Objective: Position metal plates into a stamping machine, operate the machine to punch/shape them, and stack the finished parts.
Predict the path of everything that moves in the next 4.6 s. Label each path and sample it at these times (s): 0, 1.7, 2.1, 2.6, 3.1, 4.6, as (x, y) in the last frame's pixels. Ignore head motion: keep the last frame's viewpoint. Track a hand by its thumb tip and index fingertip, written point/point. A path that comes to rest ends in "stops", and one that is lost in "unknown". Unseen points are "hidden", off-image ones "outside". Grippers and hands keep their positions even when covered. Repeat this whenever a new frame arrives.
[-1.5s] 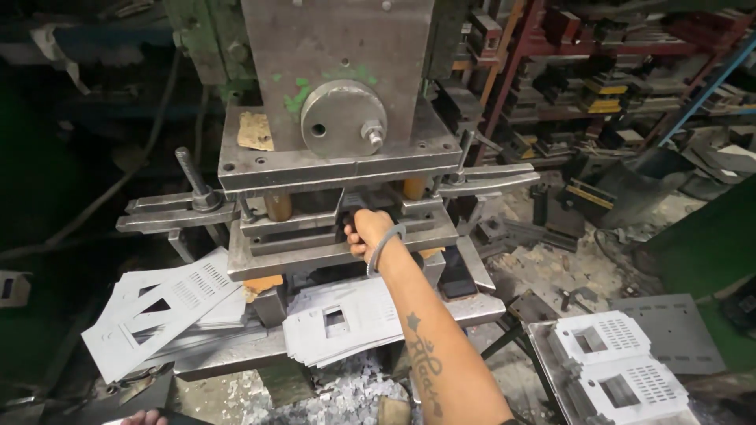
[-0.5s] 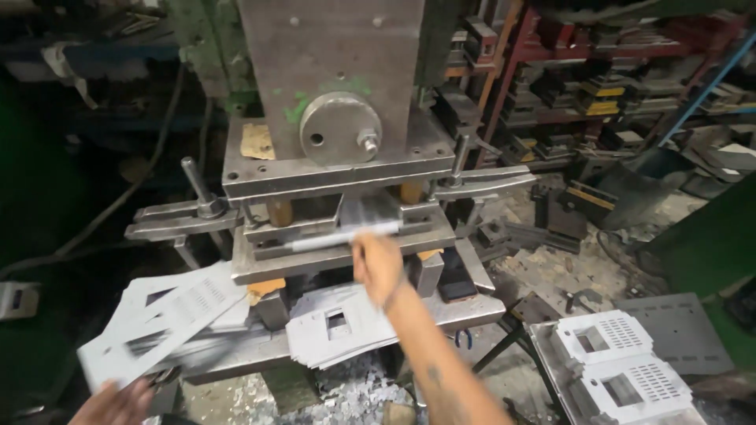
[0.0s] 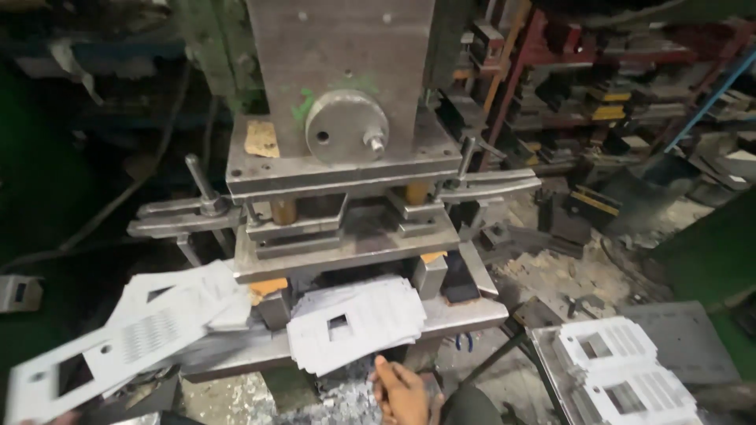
slotted metal plate: (112, 352) (368, 205) (369, 207) (371, 209) (360, 322) (360, 322)
slotted metal plate: (183, 289) (183, 289) (165, 323) (186, 318) (222, 309) (376, 209)
left hand: (1, 396)/(24, 391) (87, 381)/(133, 377) (107, 373)/(118, 377) unknown
right hand: (381, 357)/(375, 378) (369, 225)/(363, 221) (369, 227)/(359, 225) (371, 217)/(363, 217) (389, 349)/(379, 366) (376, 227)/(368, 225)

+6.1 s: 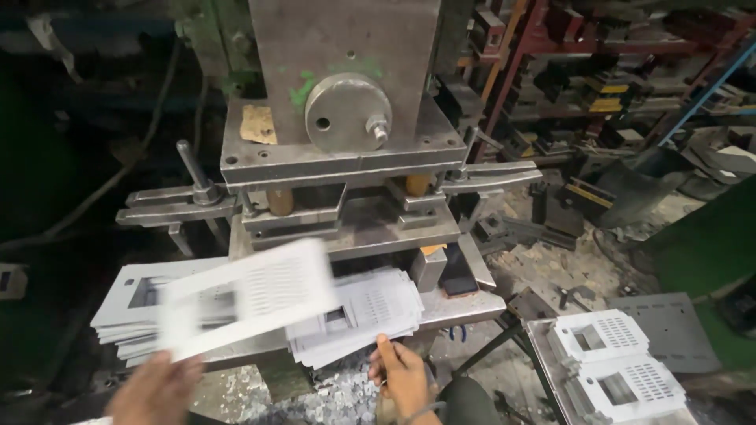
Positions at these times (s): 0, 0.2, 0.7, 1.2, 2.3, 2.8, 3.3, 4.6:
slotted metal plate: (246, 297) (331, 250) (372, 191) (378, 186) (376, 197) (372, 194) (366, 304) (366, 304)
slotted metal plate: (148, 289) (148, 289) (148, 289) (148, 289) (168, 300) (208, 293) (266, 282) (380, 193)
left hand: (180, 359)/(196, 349) (256, 291)/(274, 289) (271, 328)/(290, 322) (158, 390)/(183, 389) (96, 351)/(112, 359) unknown
right hand: (381, 335)/(374, 356) (375, 311)/(363, 318) (367, 207)/(359, 218) (380, 211)/(372, 204) (374, 213)/(367, 212) (374, 207)/(369, 212) (393, 316)/(388, 337) (379, 213)/(373, 208)

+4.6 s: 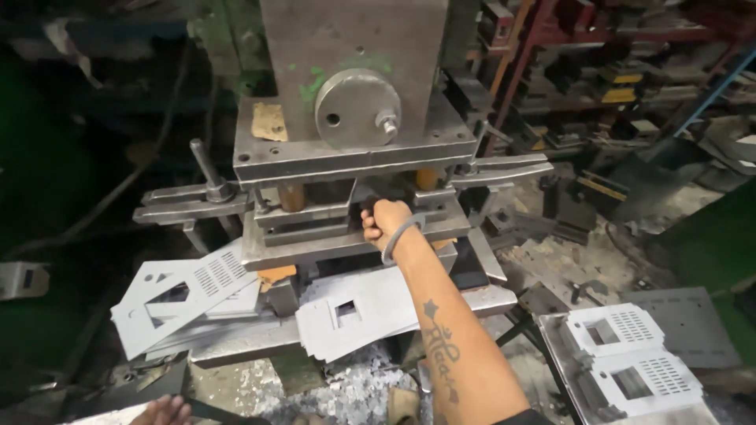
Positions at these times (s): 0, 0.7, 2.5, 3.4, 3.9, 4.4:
slotted metal plate: (374, 192) (370, 202) (355, 306) (355, 306) (355, 306) hidden
slotted metal plate: (183, 299) (175, 305) (370, 192) (370, 203) (372, 193) (363, 308)
slotted metal plate: hidden hidden (185, 297) (174, 306) (224, 296) (285, 284)
left hand: (154, 395)/(168, 395) (98, 360)/(123, 359) (236, 384)/(251, 384) (108, 351)/(124, 358) unknown
right hand: (376, 213)/(370, 208) (373, 213)/(364, 208) (371, 211)/(365, 203) (368, 214)/(361, 214) (370, 208)/(367, 215) (379, 329)/(375, 343)

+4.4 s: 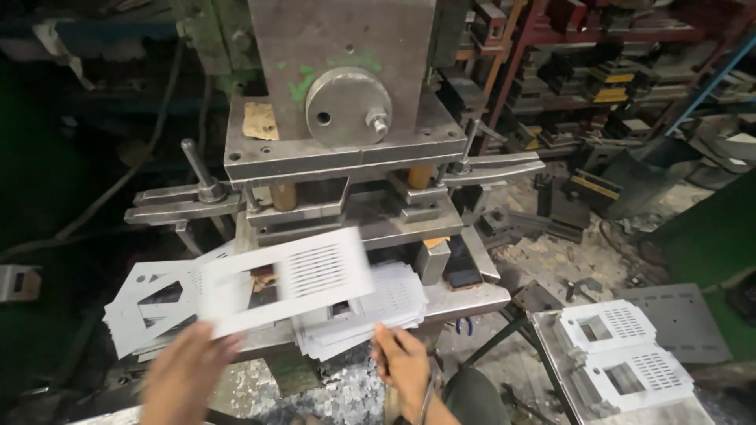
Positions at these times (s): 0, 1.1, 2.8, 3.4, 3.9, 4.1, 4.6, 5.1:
slotted metal plate: (286, 281) (373, 192) (357, 303) stops
slotted metal plate: (159, 305) (159, 305) (271, 296) (373, 192) (376, 188) (375, 193) stops
slotted metal plate: hidden hidden (181, 288) (181, 288) (181, 288) (181, 288) (188, 283) (183, 311)
right hand: (379, 326)/(375, 339) (373, 213)/(367, 210) (383, 325)/(376, 341) (366, 211)/(357, 218) (375, 205)/(372, 202) (374, 210)/(370, 208) stops

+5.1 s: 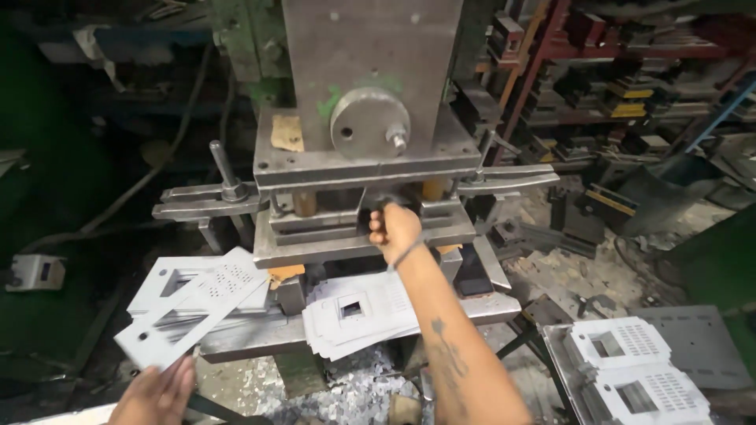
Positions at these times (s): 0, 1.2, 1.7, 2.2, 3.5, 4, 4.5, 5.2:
slotted metal plate: (383, 198) (365, 307) (365, 307) (365, 307) (365, 307) hidden hidden hidden
slotted metal plate: (193, 309) (367, 211) (394, 199) (388, 194) (384, 208) (379, 297) stops
slotted metal plate: (175, 279) (175, 279) (175, 279) (175, 279) (206, 281) (201, 289) (291, 279) (377, 191)
left hand: (147, 370)/(154, 362) (291, 311)/(311, 308) unknown
right hand: (384, 212)/(379, 215) (378, 215)/(376, 216) (393, 210)/(393, 209) (386, 216)/(380, 211) (387, 216)/(382, 231) (404, 337)/(393, 358) (375, 329)/(362, 340) (378, 207)/(369, 213)

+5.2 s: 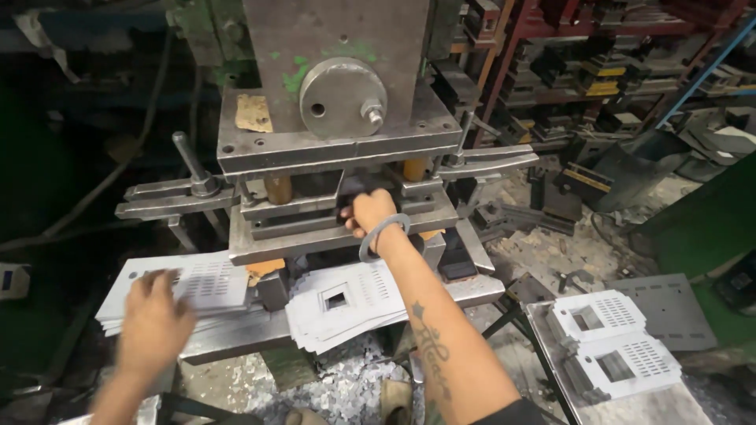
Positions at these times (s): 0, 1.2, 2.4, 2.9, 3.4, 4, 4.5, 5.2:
slotted metal plate: (358, 187) (360, 198) (349, 298) (349, 298) (349, 298) (349, 298) (349, 298) hidden
slotted metal plate: (183, 284) (181, 286) (233, 341) (344, 221) (349, 186) (355, 189) (351, 197) (339, 287)
left hand: (189, 306)/(171, 269) (151, 318)/(161, 304) (199, 424)/(193, 383) (235, 320)/(211, 265) (188, 360)/(158, 292) (197, 355)/(164, 290) (196, 354)/(163, 291) (187, 346)/(158, 292)
right hand: (360, 204)/(351, 210) (363, 210)/(358, 206) (303, 400)/(290, 363) (379, 219)/(372, 226) (350, 203)/(349, 216) (366, 209)/(361, 205) (368, 212)/(361, 208) (385, 313)/(382, 321)

